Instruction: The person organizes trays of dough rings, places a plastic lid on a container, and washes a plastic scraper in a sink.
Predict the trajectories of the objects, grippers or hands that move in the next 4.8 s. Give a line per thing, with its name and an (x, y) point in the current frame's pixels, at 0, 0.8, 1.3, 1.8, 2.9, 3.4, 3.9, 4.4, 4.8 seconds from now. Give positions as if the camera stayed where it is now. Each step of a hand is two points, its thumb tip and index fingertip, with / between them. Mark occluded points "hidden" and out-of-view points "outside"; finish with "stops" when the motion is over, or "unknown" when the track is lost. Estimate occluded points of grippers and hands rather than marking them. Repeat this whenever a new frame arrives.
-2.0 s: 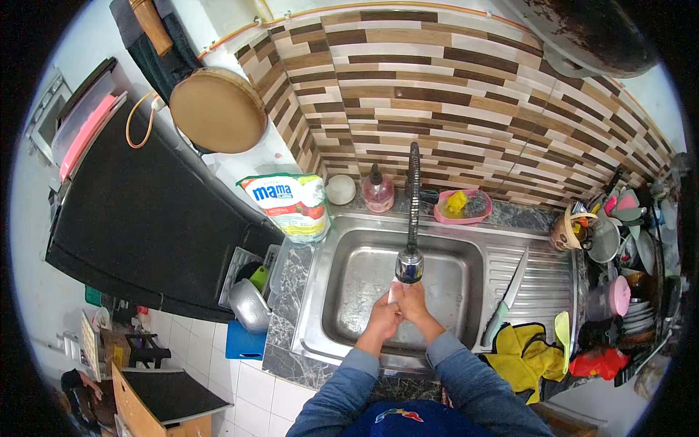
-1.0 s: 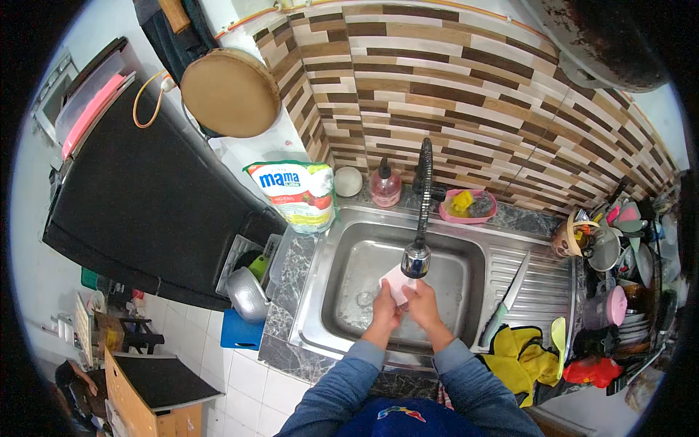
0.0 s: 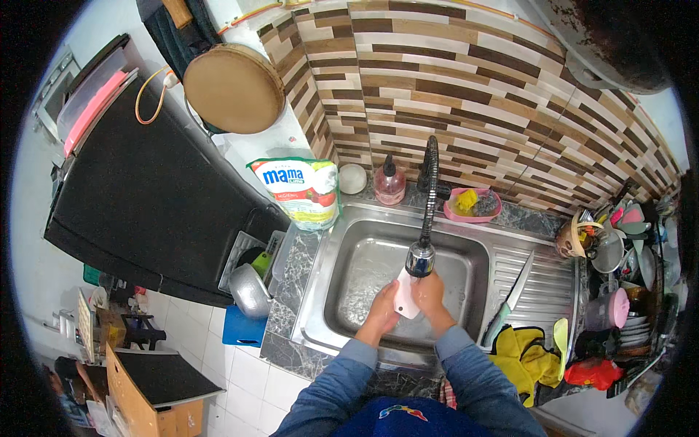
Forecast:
pale pink plastic scraper: (407, 296) (432, 289) (400, 279) hidden (403, 281) (431, 290) (447, 299) (458, 353) (448, 383)
left hand: (396, 282)/(408, 283) (415, 263)/(418, 269) (392, 268)/(407, 272) (399, 269)/(408, 277) (397, 281)/(414, 280) (420, 270)/(431, 271) (402, 300)/(396, 294) (407, 341)/(403, 328) (436, 375)/(443, 351)
right hand: (415, 275)/(418, 269) (441, 274)/(441, 273) (397, 282)/(395, 275) (403, 286)/(404, 279) (407, 278)/(410, 280) (440, 288)/(440, 278) (451, 314)/(451, 306) (454, 368)/(460, 360) (461, 407)/(466, 401)

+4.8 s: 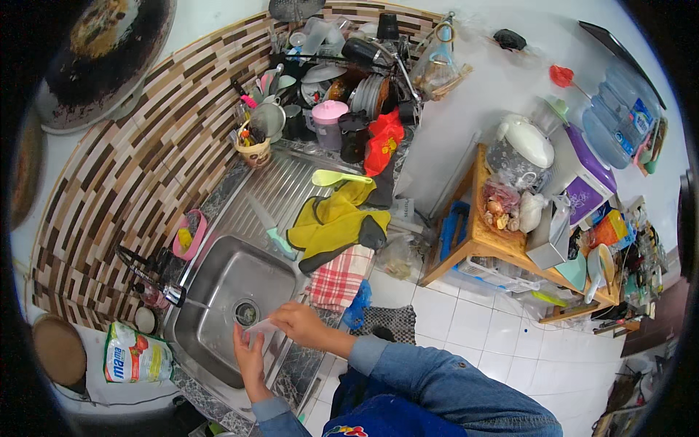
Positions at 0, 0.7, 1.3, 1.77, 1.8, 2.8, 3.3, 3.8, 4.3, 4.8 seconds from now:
pale pink plastic scraper: (260, 329) (240, 319) (328, 286) (245, 358) (245, 372) (342, 76) (332, 38) (327, 39) hidden hidden
left hand: (259, 336)/(241, 324) (230, 321)/(227, 319) (302, 306)/(298, 299) (248, 377)/(225, 374) (248, 380)/(226, 376) (229, 348)/(227, 348) (227, 313)/(224, 318) (229, 313)/(226, 317) (229, 323)/(224, 326) (237, 363)/(233, 364)
right hand: (277, 324)/(272, 318) (361, 279)/(357, 262) (352, 277)/(347, 269) (257, 348)/(247, 342) (257, 359)/(247, 354) (361, 81)/(358, 74) (347, 37)/(341, 33) (339, 37)/(337, 35) (341, 46)/(336, 37) (269, 198)/(263, 194)

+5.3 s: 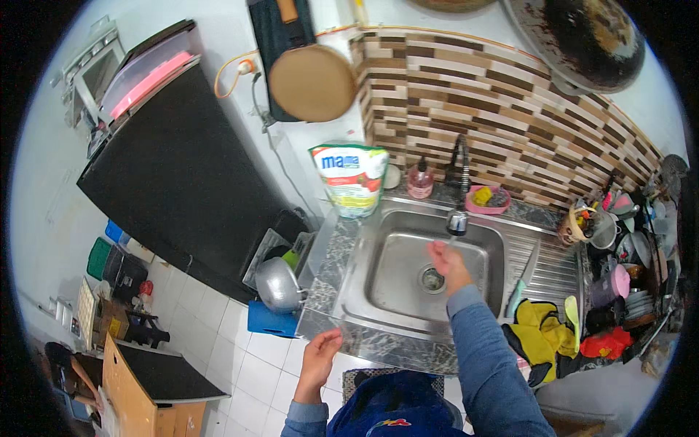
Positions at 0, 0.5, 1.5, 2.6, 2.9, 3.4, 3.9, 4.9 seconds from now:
left hand: (341, 339)/(340, 332) (297, 336)/(298, 329) (445, 235)/(453, 240) (443, 242)/(447, 246) (442, 245)/(443, 257) (414, 284)/(411, 285) (408, 298)/(409, 298) outside/(266, 434)
right hand: (438, 244)/(436, 242) (433, 234)/(424, 235) (453, 231)/(453, 242) (436, 243)/(443, 249) (466, 228)/(468, 225) (460, 183)/(461, 180) (463, 189)/(463, 178) (387, 342)/(389, 328)

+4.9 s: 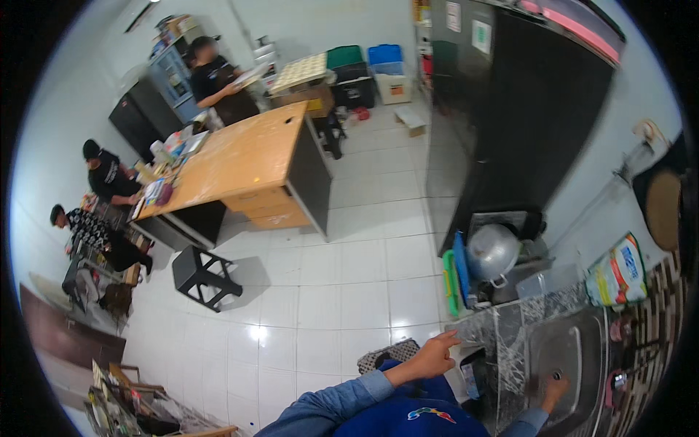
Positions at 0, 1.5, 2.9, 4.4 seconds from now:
left hand: (451, 361)/(462, 339) (312, 347)/(310, 335) (221, 258)/(219, 263) (160, 218)/(159, 224)
right hand: (551, 375)/(560, 369) (415, 322)/(423, 314) (323, 236)/(324, 238) (182, 200)/(186, 201)

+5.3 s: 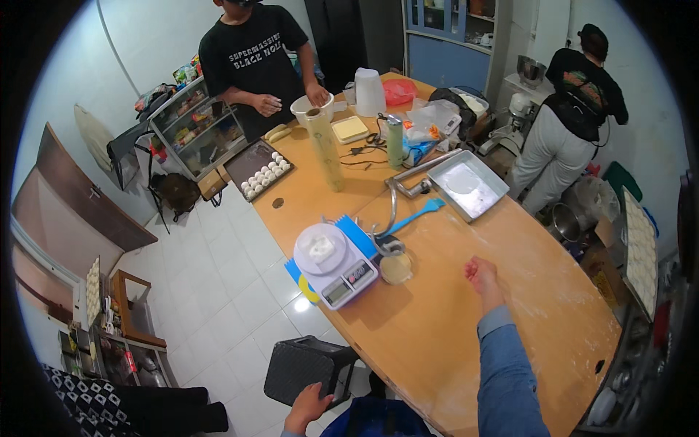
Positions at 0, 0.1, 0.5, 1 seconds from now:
square metal tray: (467, 185) (467, 185) (471, 186) (484, 257)
left hand: (333, 397)/(319, 384) (321, 385)/(307, 374) (304, 356)/(295, 349) (341, 337)/(335, 329)
right hand: (471, 257)/(469, 260) (469, 235)/(467, 240) (468, 209)/(466, 217) (487, 298)/(482, 301)

